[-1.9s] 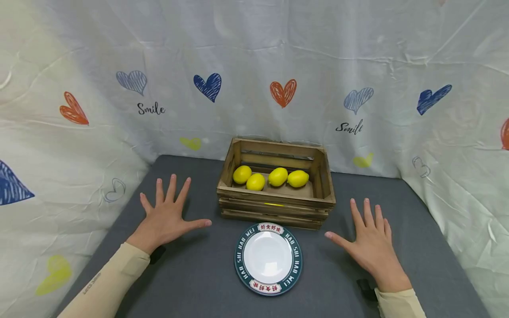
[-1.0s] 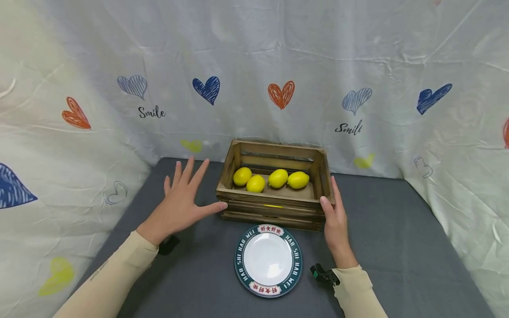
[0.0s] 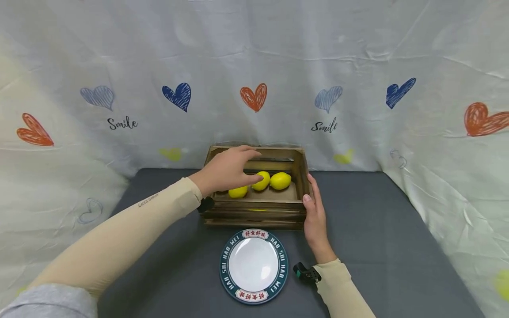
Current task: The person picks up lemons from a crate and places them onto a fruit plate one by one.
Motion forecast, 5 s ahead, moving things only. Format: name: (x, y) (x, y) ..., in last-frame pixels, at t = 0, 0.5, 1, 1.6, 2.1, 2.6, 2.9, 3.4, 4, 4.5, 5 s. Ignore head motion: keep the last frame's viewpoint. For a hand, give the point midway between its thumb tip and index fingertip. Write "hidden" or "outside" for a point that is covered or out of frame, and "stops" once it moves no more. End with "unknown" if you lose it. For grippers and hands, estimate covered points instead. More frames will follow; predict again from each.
yellow lemon: (280, 181) (280, 181) (280, 181) (280, 181) (285, 185) (287, 185) (286, 180) (271, 175) (253, 182) (250, 203) (254, 229)
left hand: (260, 168) (273, 173) (282, 173) (287, 181) (285, 186) (287, 186) (287, 180) (273, 178) (253, 187) (251, 208) (254, 233)

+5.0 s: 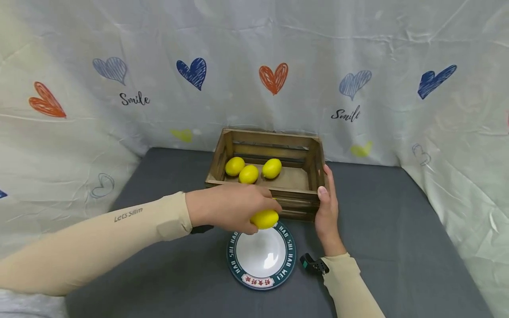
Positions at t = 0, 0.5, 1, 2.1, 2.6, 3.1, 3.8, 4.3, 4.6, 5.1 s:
yellow lemon: (265, 218) (269, 237) (277, 240) (276, 238) (273, 233) stops
left hand: (266, 223) (270, 239) (277, 242) (277, 239) (282, 224) (287, 181) (280, 166) (278, 168) (278, 173) (279, 173)

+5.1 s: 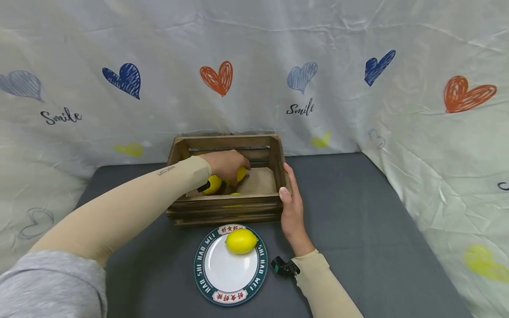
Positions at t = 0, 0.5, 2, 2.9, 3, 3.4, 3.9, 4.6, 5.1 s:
yellow lemon: (239, 174) (232, 169) (201, 218) (212, 243) stops
left hand: (241, 176) (235, 174) (205, 226) (214, 246) (214, 245) (216, 245) (216, 247) (213, 241) (224, 190)

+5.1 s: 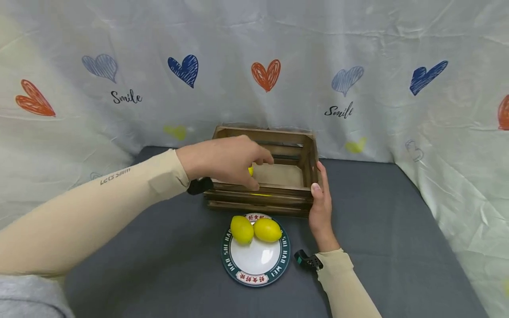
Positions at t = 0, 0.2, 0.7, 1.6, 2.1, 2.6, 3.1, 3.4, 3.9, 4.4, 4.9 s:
yellow lemon: (263, 195) (263, 195) hidden hidden hidden (271, 174) (271, 167) (271, 170) (275, 200) (275, 241) (274, 258)
left hand: (264, 177) (270, 161) (275, 167) (271, 189) (271, 190) (274, 177) (274, 171) (274, 175) (276, 206) (273, 248) (272, 264)

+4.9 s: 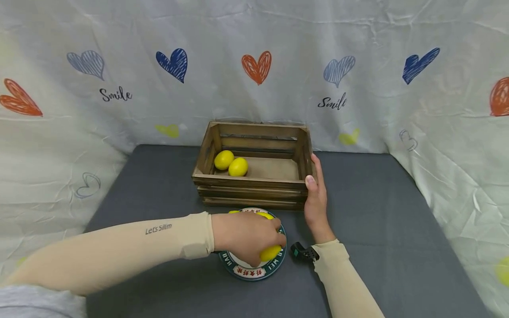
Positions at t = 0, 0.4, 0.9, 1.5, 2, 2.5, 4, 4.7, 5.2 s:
yellow lemon: (238, 167) (238, 167) (238, 167) (238, 167) (238, 167) (238, 167) (238, 167) (243, 169) (248, 160)
left hand: (267, 258) (270, 263) (270, 266) (269, 265) (268, 256) (272, 212) (247, 169) (246, 172) (247, 165)

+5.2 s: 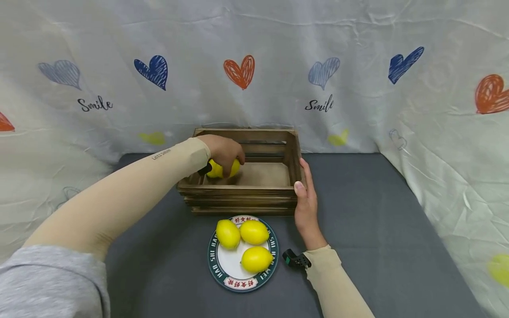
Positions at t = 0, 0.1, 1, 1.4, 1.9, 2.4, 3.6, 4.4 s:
yellow lemon: (232, 168) (232, 166) (218, 163) (212, 176) (212, 229) (217, 264) (221, 272) (221, 268)
left hand: (235, 170) (234, 170) (224, 167) (221, 180) (218, 227) (220, 267) (222, 277) (219, 270)

